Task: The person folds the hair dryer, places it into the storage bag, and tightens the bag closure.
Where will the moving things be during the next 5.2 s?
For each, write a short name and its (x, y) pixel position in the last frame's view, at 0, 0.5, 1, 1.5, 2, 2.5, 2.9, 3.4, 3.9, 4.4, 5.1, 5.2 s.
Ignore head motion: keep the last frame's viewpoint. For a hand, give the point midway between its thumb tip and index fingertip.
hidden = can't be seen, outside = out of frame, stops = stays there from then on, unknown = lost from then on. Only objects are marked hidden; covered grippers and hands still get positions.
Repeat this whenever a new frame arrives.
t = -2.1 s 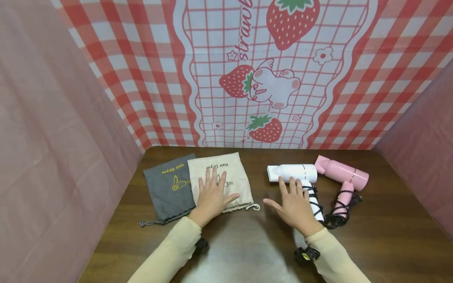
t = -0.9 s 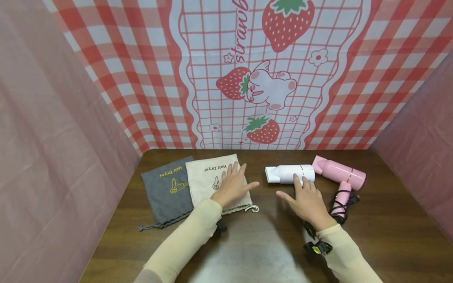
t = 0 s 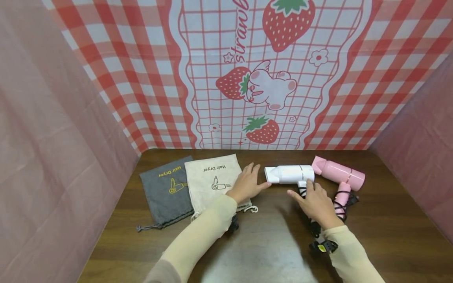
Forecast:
white hair dryer with black cord: (295, 176) (295, 176) (295, 176) (295, 176) (295, 176) (290, 176) (284, 175) (277, 176) (270, 178) (261, 181) (248, 192) (247, 194)
left hand: (268, 173) (275, 171) (279, 170) (281, 173) (279, 175) (277, 175) (271, 174) (265, 175) (258, 179) (249, 183) (238, 194) (237, 196)
right hand: (301, 184) (305, 186) (307, 189) (307, 190) (306, 188) (302, 187) (296, 187) (291, 188) (284, 190) (275, 193) (265, 200) (264, 201)

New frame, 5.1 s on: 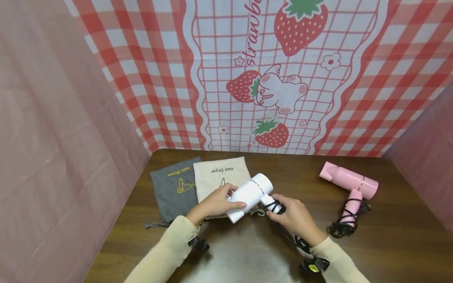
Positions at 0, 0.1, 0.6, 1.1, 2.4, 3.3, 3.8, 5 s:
white hair dryer with black cord: (256, 195) (254, 196) (251, 200) (247, 204) (239, 210) (238, 209) (237, 208) (244, 208)
left hand: (245, 197) (244, 198) (245, 199) (246, 195) (247, 197) (246, 195) (245, 191) (247, 185)
right hand: (272, 203) (271, 205) (269, 207) (266, 209) (264, 210) (266, 220) (263, 218) (263, 210)

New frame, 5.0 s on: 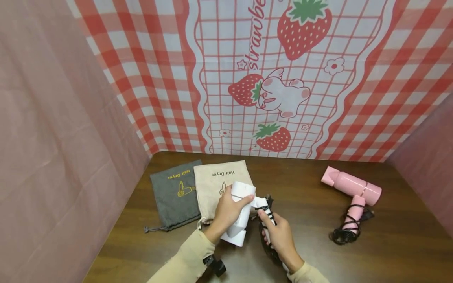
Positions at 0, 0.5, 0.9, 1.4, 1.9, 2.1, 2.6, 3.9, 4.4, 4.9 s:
white hair dryer with black cord: (246, 213) (246, 214) (246, 215) (247, 212) (254, 216) (256, 216) (255, 218) (250, 215) stops

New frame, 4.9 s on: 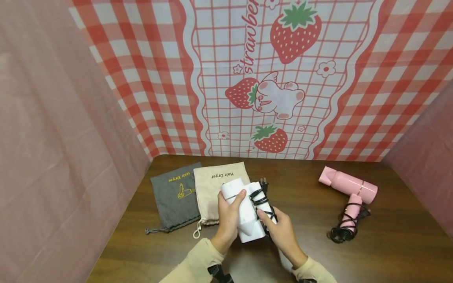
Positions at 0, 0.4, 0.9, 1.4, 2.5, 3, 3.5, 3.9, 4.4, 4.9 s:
white hair dryer with black cord: (248, 211) (250, 212) (253, 211) (256, 209) (259, 212) (260, 212) (263, 210) (264, 208) (264, 211) (264, 213)
left hand: (242, 188) (244, 190) (243, 191) (238, 189) (234, 216) (233, 217) (233, 216) (232, 216) (228, 214) (234, 207)
right hand: (263, 211) (265, 212) (270, 211) (274, 210) (277, 211) stops

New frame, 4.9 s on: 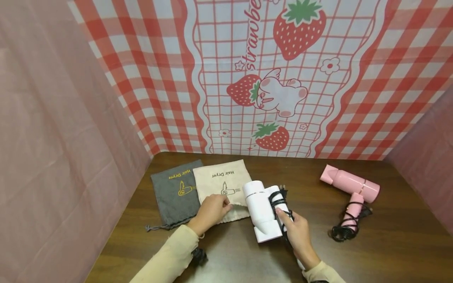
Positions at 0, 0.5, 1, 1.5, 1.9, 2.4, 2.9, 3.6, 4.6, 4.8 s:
white hair dryer with black cord: (265, 211) (264, 210) (262, 211) (258, 216) (255, 222) (253, 227) (252, 230) stops
beige drawstring bag: (224, 191) (224, 193) (224, 193) (225, 191) (226, 188) (228, 192) (229, 193) (230, 195) (244, 197) (244, 196)
left hand: (235, 206) (239, 202) (240, 199) (238, 191) (239, 185) (245, 188) (252, 194) (259, 192) (258, 202) (252, 202)
right hand: (281, 211) (281, 210) (279, 212) (276, 215) (272, 221) (268, 225) (265, 226) (261, 231) (263, 226) (263, 225)

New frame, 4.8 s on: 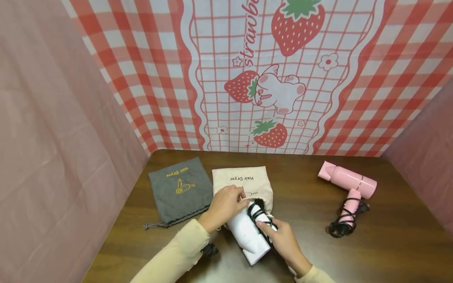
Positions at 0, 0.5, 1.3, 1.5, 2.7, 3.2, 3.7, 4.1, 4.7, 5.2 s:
beige drawstring bag: (242, 193) (241, 193) (239, 195) (238, 194) (242, 203) (238, 203) stops
left hand: (250, 199) (243, 200) (250, 210) (247, 206) (263, 219) (261, 213) (259, 212) (258, 214) (257, 216) (246, 215)

